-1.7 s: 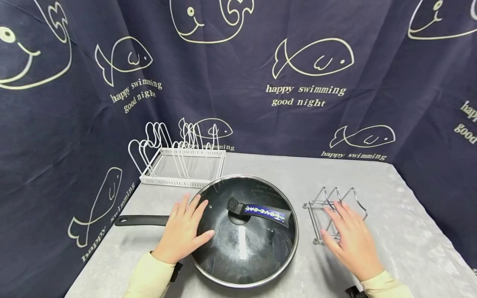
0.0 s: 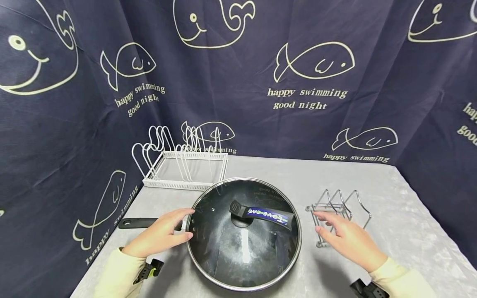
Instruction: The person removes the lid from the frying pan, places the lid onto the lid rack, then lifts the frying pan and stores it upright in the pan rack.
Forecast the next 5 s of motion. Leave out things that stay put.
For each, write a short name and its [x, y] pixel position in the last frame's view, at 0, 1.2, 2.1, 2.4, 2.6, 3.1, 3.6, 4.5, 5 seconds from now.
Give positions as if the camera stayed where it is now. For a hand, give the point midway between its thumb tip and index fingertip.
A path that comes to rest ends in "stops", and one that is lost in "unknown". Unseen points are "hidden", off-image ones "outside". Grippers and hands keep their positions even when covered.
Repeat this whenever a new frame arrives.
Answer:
left hand: [197, 223] [176, 221] [174, 223] [175, 224] [175, 225] [179, 225] [176, 229] [171, 231] [166, 228]
right hand: [319, 220] [275, 212] [262, 215] [259, 216] stops

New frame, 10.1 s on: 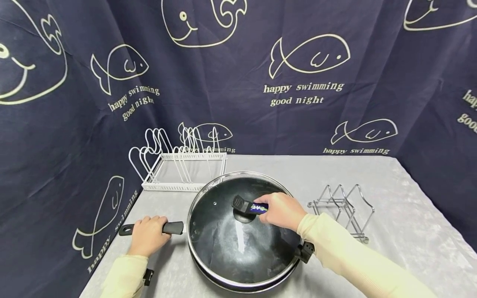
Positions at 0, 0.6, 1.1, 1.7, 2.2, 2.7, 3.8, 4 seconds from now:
glass pan lid with black handle: [245, 226] [245, 225] [245, 223] [246, 219] [246, 219] [251, 218] [260, 214] [266, 213]
left hand: [170, 232] [172, 233] [173, 233] [173, 233] [172, 233] [172, 233] [179, 232] [192, 225]
right hand: [263, 211] [263, 210] [263, 206] [266, 204] [267, 203] [271, 202] [283, 200] [289, 199]

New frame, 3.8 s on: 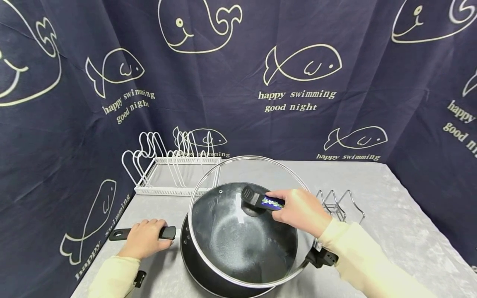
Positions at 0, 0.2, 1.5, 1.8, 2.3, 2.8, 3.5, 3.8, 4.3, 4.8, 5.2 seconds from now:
glass pan lid with black handle: [253, 219] [259, 217] [291, 210] [294, 205] [307, 199] [321, 194] [344, 189] [350, 187] [357, 186] [366, 185] [369, 185]
left hand: [172, 237] [185, 229] [208, 206] [209, 206] [222, 205] [231, 204] [243, 203] [254, 202] [264, 199] stops
right hand: [276, 204] [282, 203] [324, 204] [329, 201] [343, 199] [358, 199] [376, 196] [381, 193] [389, 192] [399, 194] [405, 194]

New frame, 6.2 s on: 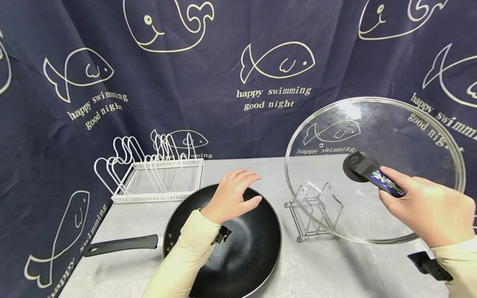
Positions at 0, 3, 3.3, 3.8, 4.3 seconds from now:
glass pan lid with black handle: [371, 171] [414, 187] stops
left hand: [264, 188] [312, 207] [314, 207] [316, 212] [317, 213]
right hand: [393, 175] [445, 189] stops

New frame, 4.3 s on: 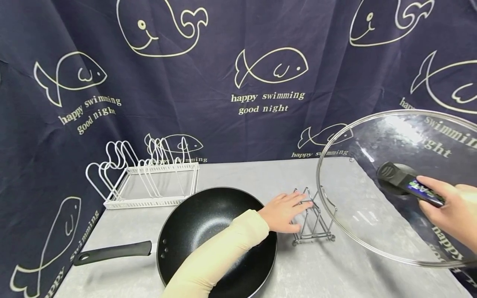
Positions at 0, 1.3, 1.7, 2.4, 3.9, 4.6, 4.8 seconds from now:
glass pan lid with black handle: [402, 187] [403, 192] [399, 190] [397, 189] [392, 195] [389, 197] [389, 198]
right hand: [432, 190] [428, 188] [425, 188] [415, 185] [402, 191] [400, 199] [398, 198]

